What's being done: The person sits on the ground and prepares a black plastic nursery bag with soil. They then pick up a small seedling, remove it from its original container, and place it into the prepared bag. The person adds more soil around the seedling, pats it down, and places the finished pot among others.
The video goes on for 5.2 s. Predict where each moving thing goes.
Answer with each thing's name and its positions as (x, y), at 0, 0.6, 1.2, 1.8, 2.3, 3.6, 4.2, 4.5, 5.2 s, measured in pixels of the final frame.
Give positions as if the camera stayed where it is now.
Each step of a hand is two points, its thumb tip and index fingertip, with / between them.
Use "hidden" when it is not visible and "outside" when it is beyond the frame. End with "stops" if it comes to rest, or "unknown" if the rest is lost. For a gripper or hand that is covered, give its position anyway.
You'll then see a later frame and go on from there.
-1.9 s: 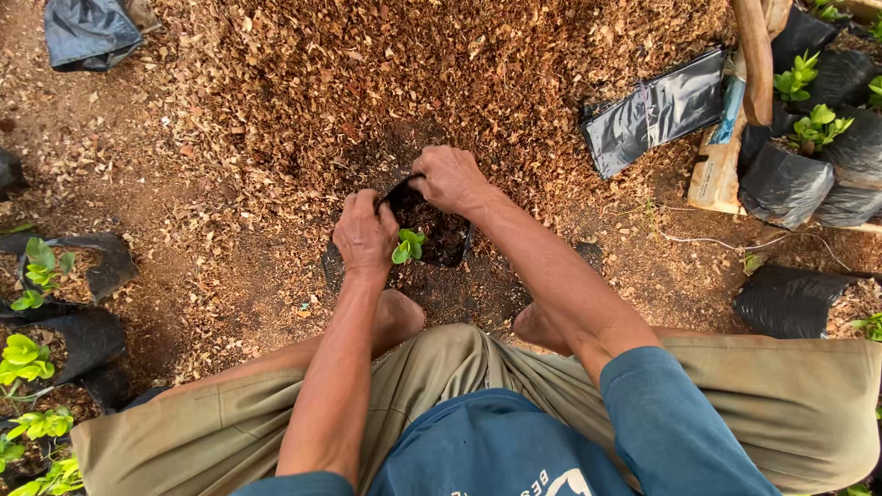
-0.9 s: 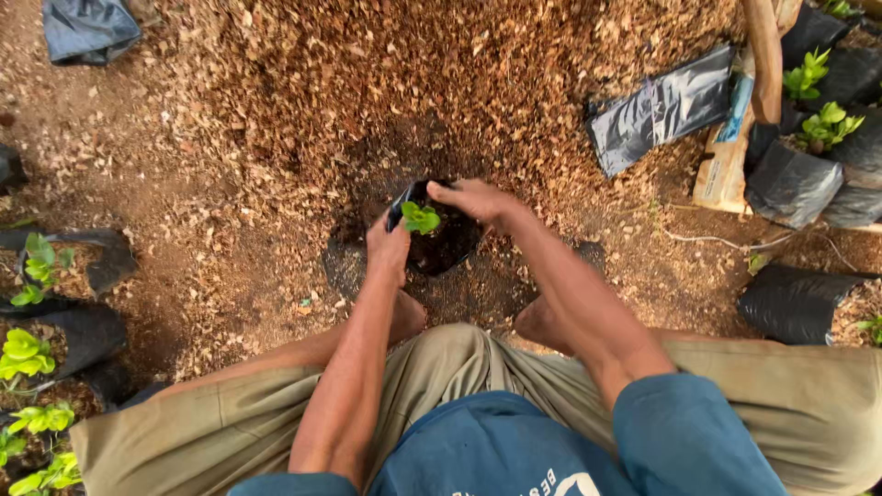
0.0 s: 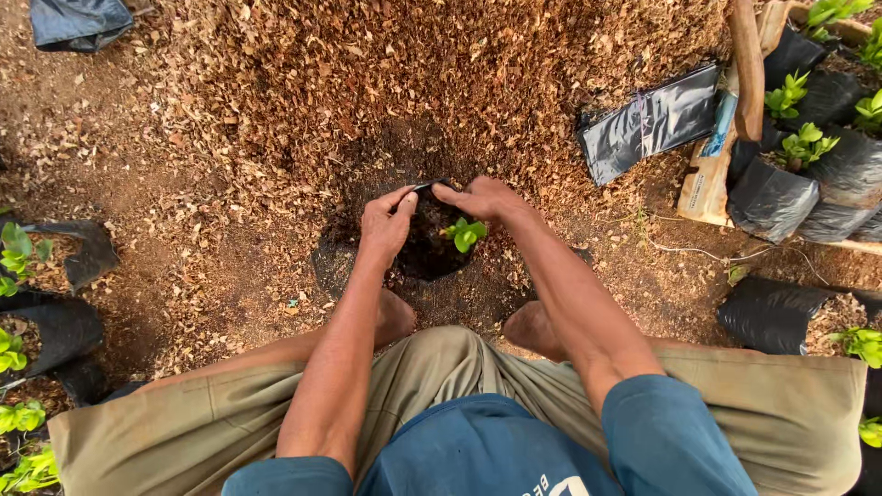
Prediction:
left hand: (412, 195)/(411, 185) (410, 217)/(396, 202) (412, 199)/(409, 188) (419, 196)/(421, 193) (419, 191)/(417, 185) (409, 212)/(411, 195) (424, 201)/(432, 182) (431, 202)/(439, 189) (420, 216)/(421, 194)
right hand: (438, 197)/(470, 221) (428, 202)/(435, 196) (433, 215)/(453, 211) (433, 69)/outside (450, 162)/(431, 156) (446, 228)/(433, 224) (461, 208)/(465, 175) (459, 224)/(452, 211) (446, 219)/(456, 170)

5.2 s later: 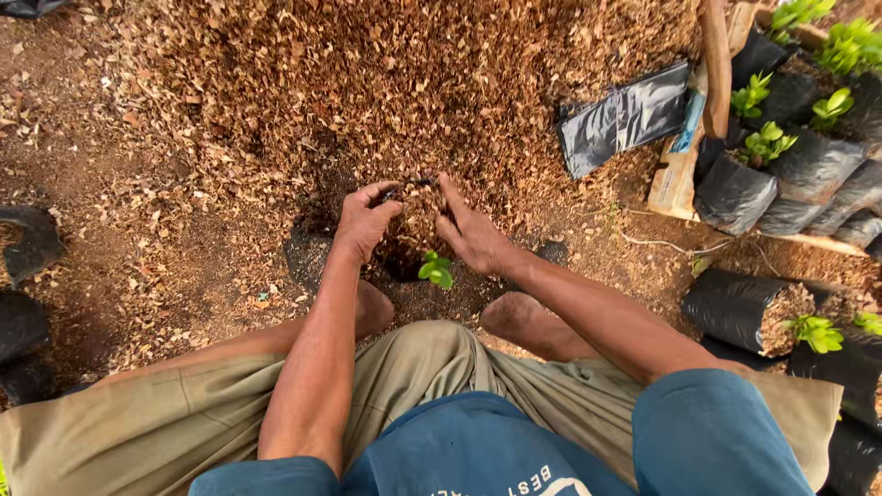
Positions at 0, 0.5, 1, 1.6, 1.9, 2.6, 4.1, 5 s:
left hand: (399, 205)/(400, 183) (398, 199)/(397, 184) (415, 213)/(409, 190) (358, 159)/(338, 141) (406, 211)/(396, 186) (411, 187)/(412, 179) (406, 211)/(396, 187) (413, 237)/(395, 177)
right hand: (427, 208)/(437, 157) (435, 210)/(416, 205) (442, 203)/(450, 161) (439, 191)/(445, 161) (436, 188)/(453, 155) (449, 217)/(453, 227) (405, 157)/(391, 156) (425, 227)/(415, 196)

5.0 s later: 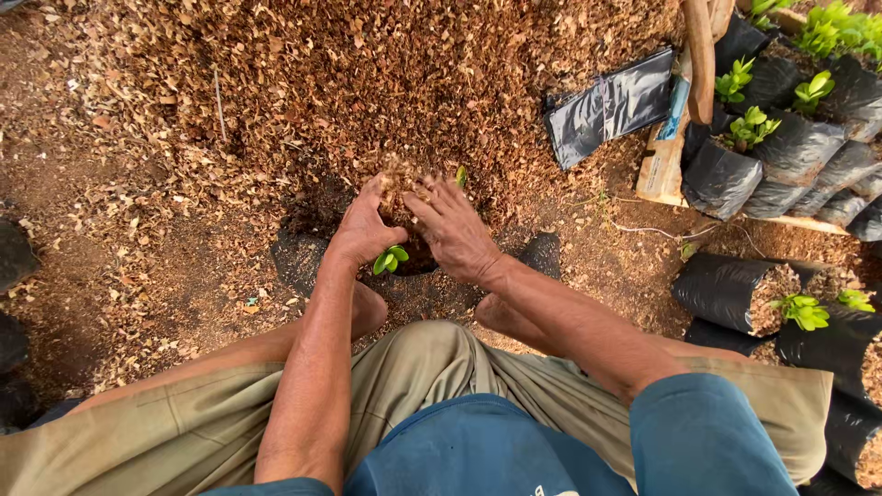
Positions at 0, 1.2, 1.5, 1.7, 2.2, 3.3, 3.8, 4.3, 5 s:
black plastic nursery bag with seedling: (413, 231) (409, 226) (406, 220) (409, 225) (408, 230) (433, 233) stops
left hand: (404, 235)/(383, 174) (386, 191)/(374, 173) (383, 196)/(375, 180) (410, 209)/(396, 178) (393, 210)/(347, 192) (414, 216)/(406, 188) (410, 217)/(402, 189) (418, 207)/(409, 178) (408, 187)/(414, 160)
right hand: (416, 225)/(405, 194) (450, 218)/(420, 183) (421, 214)/(440, 166) (441, 227)/(439, 190) (423, 203)/(399, 183) (478, 161)/(496, 130) (470, 190)/(454, 112) (477, 207)/(494, 171) (461, 236)/(439, 211)

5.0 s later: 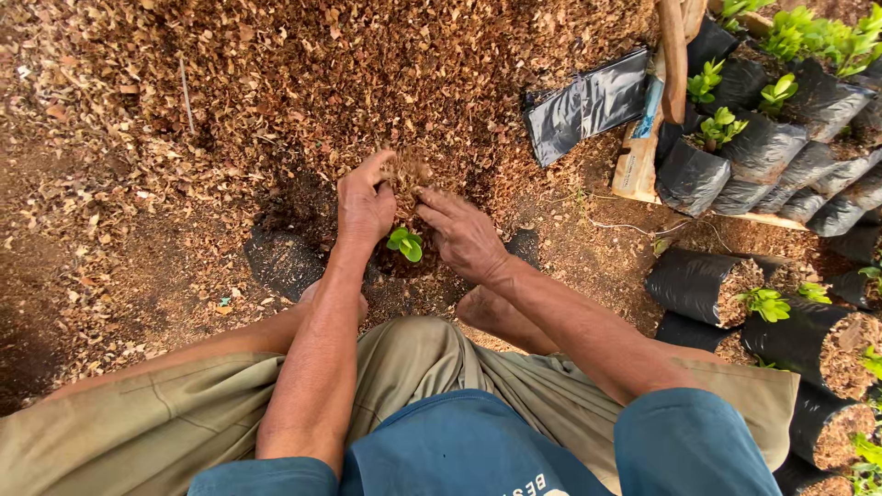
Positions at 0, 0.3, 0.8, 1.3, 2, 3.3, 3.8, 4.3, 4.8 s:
black plastic nursery bag with seedling: (411, 231) (405, 228) (401, 232) (412, 229) (407, 231) (391, 218) stops
left hand: (386, 183)/(393, 155) (388, 189)/(384, 153) (367, 186)/(373, 171) (391, 202)/(384, 179) (381, 207)/(376, 193) (365, 205)/(359, 175) (366, 210)/(359, 168) (395, 245)/(405, 234) (385, 262)/(402, 238)
right hand: (441, 233)/(419, 208) (430, 217)/(415, 203) (369, 194)/(372, 192) (442, 232)/(438, 187) (422, 202)/(433, 164) (437, 174)/(427, 191) (459, 218)/(429, 191) (442, 199)/(443, 183) (426, 224)/(410, 176)

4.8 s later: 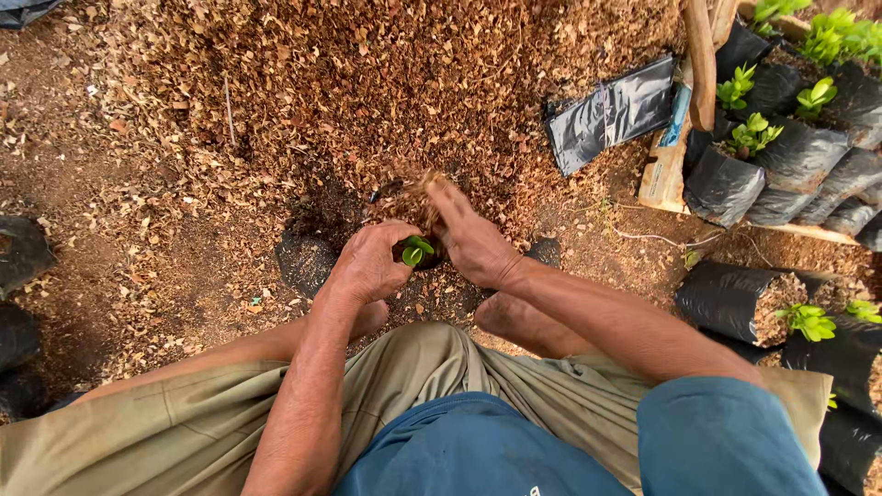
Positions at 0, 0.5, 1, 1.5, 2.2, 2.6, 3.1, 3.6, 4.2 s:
left hand: (404, 265)/(420, 242) (385, 221)/(403, 205) (400, 176)/(412, 169) (377, 200)/(376, 179) (381, 186)/(374, 180) (393, 191)/(393, 171) (399, 164)/(401, 155) (387, 200)/(385, 178) (397, 197)/(398, 174)
right hand: (445, 229)/(430, 183) (434, 218)/(407, 183) (426, 211)/(418, 189) (424, 204)/(439, 157) (429, 195)/(421, 170) (437, 217)/(440, 170) (427, 198)/(428, 196) (424, 185)/(433, 188) (464, 192)/(466, 185)

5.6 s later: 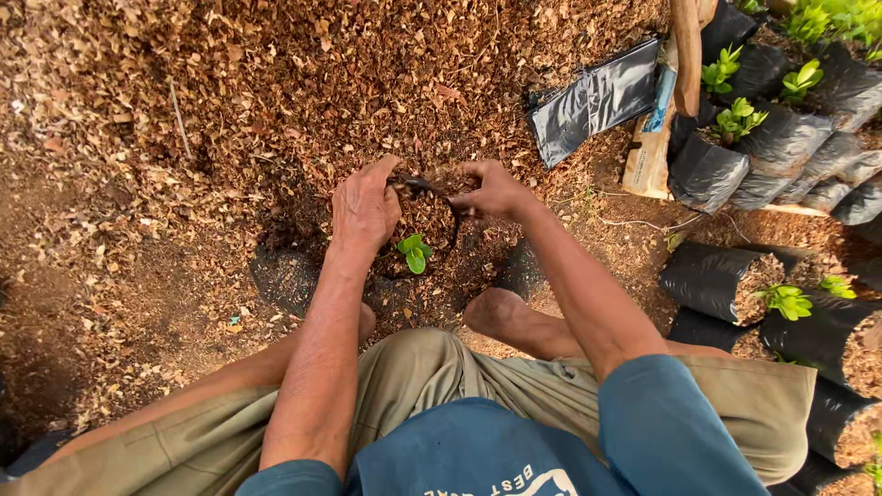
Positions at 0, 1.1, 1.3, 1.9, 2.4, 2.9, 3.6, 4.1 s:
left hand: (385, 191)/(394, 161) (376, 192)/(355, 164) (373, 200)/(365, 176) (380, 180)/(386, 177) (362, 185)/(345, 184) (361, 165)/(361, 156) (382, 209)/(386, 181) (372, 196)/(382, 182)
right hand: (452, 202)/(449, 180) (417, 198)/(400, 154) (421, 205)/(443, 160) (412, 206)/(410, 204) (402, 166)/(429, 172) (366, 148)/(381, 105) (399, 223)/(388, 199) (446, 188)/(440, 156)

